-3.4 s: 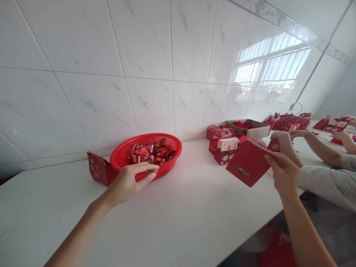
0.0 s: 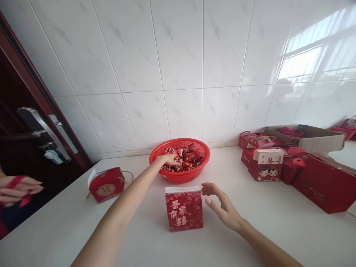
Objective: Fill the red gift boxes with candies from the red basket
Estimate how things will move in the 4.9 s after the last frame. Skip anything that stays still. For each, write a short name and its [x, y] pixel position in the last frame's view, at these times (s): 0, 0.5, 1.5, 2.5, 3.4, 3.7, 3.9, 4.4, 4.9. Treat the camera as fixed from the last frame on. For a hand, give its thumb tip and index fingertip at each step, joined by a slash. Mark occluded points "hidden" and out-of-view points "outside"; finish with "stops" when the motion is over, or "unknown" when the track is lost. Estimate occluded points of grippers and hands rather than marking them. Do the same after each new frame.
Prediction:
handful of red-wrapped candies: hidden hidden hidden [193, 145] [198, 145] [197, 146] [197, 146] [201, 145] [202, 146]
left hand: [181, 167]/[178, 160] [180, 171]/[182, 165] [180, 159]/[183, 158] [188, 142]/[189, 143] [180, 170]/[182, 166] [188, 147]/[185, 151] [191, 146]/[189, 151] [195, 163]/[195, 162] [193, 167]/[196, 167]

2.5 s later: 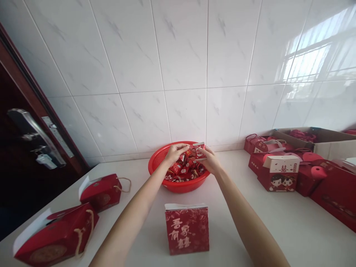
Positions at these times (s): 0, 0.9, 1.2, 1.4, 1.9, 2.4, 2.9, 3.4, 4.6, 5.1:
red floral gift bag with large Chinese characters: [187, 229] [187, 229] [187, 229] [187, 229] [187, 229] [187, 229] [187, 229] [187, 229] [186, 201] [186, 206]
handful of red-wrapped candies: [197, 150] [202, 150] [201, 151] [201, 151] [206, 151] [207, 151] [207, 151] [202, 147] [210, 159] [191, 169]
left hand: [191, 147]/[191, 148] [182, 177]/[184, 173] [191, 152]/[187, 156] [194, 151]/[192, 157] [199, 171]/[199, 168] [196, 174]/[199, 173] [191, 157]/[194, 153] [182, 157]/[181, 150] [181, 179]/[186, 182] [185, 198]/[188, 178]
right hand: [198, 147]/[197, 148] [196, 151]/[199, 150] [196, 151]/[199, 150] [196, 151]/[198, 150] [200, 146]/[205, 148] [201, 147]/[206, 147] [201, 146]/[205, 148] [192, 150]/[197, 151] [197, 157]/[202, 157] [189, 171]/[191, 172]

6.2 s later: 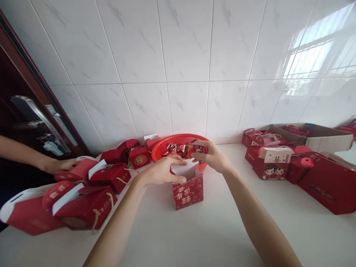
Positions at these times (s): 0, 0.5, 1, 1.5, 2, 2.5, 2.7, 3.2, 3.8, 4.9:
red floral gift bag with large Chinese characters: [188, 189] [188, 189] [188, 189] [188, 189] [188, 190] [188, 190] [188, 189] [190, 183] [193, 180] [196, 174]
handful of red-wrapped candies: [197, 151] [195, 152] [193, 153] [191, 156] [190, 170] hidden hidden hidden hidden hidden
left hand: [187, 182]/[188, 164] [188, 182]/[189, 164] [187, 182]/[188, 164] [187, 181]/[188, 164] [187, 180]/[190, 166] [187, 179]/[191, 165] [187, 179]/[189, 165] [182, 172]/[191, 166] [179, 152]/[178, 137] [188, 155]/[188, 151]
right hand: [191, 155]/[190, 156] [188, 153]/[189, 157] [191, 152]/[193, 150] [190, 154]/[188, 150] [194, 166]/[186, 164] [194, 170]/[188, 176] [196, 156]/[193, 160] [194, 170]/[188, 157] [195, 160]/[196, 162] [196, 154]/[195, 159]

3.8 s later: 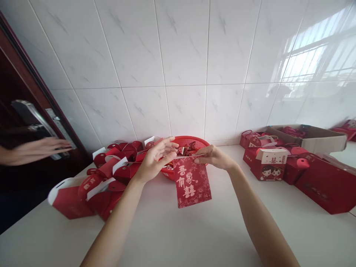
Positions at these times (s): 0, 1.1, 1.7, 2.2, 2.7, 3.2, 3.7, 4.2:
red floral gift bag with large Chinese characters: [192, 181] [195, 175] [213, 158] [305, 178] [315, 187] stops
red gift box with rope handles and round gold emblem: [108, 200] [108, 200] [108, 200] [108, 200] [108, 200] [108, 200] [138, 200] [181, 195]
left hand: [178, 153]/[177, 139] [186, 157]/[187, 153] [188, 156]/[189, 151] [189, 163]/[189, 165] [188, 164]/[189, 167] [146, 170]/[153, 160] [142, 187]/[153, 176] [182, 168]/[182, 174]
right hand: [193, 161]/[195, 164] [195, 155]/[194, 160] [221, 139]/[220, 144] [318, 164]/[320, 165] [330, 173]/[334, 172] [251, 162]/[249, 159] [184, 174]/[180, 171] [182, 184]/[181, 181]

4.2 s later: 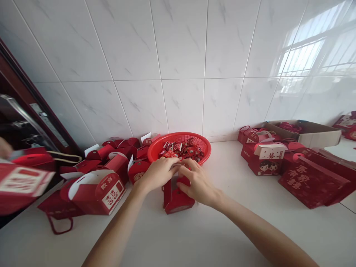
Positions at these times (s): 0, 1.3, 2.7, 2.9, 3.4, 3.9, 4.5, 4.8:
red gift box with rope handles and round gold emblem: [179, 194] [190, 195] [184, 198] stops
left hand: [180, 165]/[180, 171] [181, 202]/[189, 175] [163, 208]/[173, 185] [163, 208]/[172, 186] [179, 160]/[178, 159] unknown
right hand: [180, 182]/[179, 178] [206, 200]/[196, 178] [199, 203]/[199, 180] [199, 200]/[203, 182] [196, 159]/[195, 158] [190, 147]/[189, 147] [190, 147]/[188, 148] [188, 149]/[193, 152]

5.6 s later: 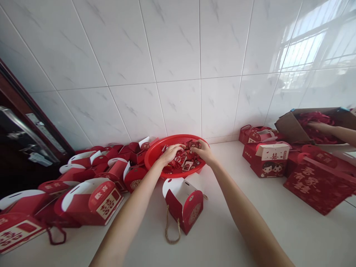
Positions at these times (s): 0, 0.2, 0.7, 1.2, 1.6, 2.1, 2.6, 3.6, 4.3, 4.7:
left hand: [181, 148]/[187, 148] [180, 152]/[185, 153] [184, 174]/[191, 169] [181, 159]/[187, 156] [180, 152]/[185, 150] [182, 147]/[186, 144] [183, 163]/[184, 162] [188, 149]/[190, 145] [183, 147]/[188, 147] [184, 161]/[184, 159]
right hand: [190, 148]/[193, 146] [190, 149]/[193, 146] [189, 149]/[192, 147] [191, 148]/[194, 146] [191, 149]/[194, 147] [190, 148]/[191, 149] [189, 147]/[192, 149] [193, 144]/[195, 146] [195, 141]/[197, 143] [196, 140]/[199, 143]

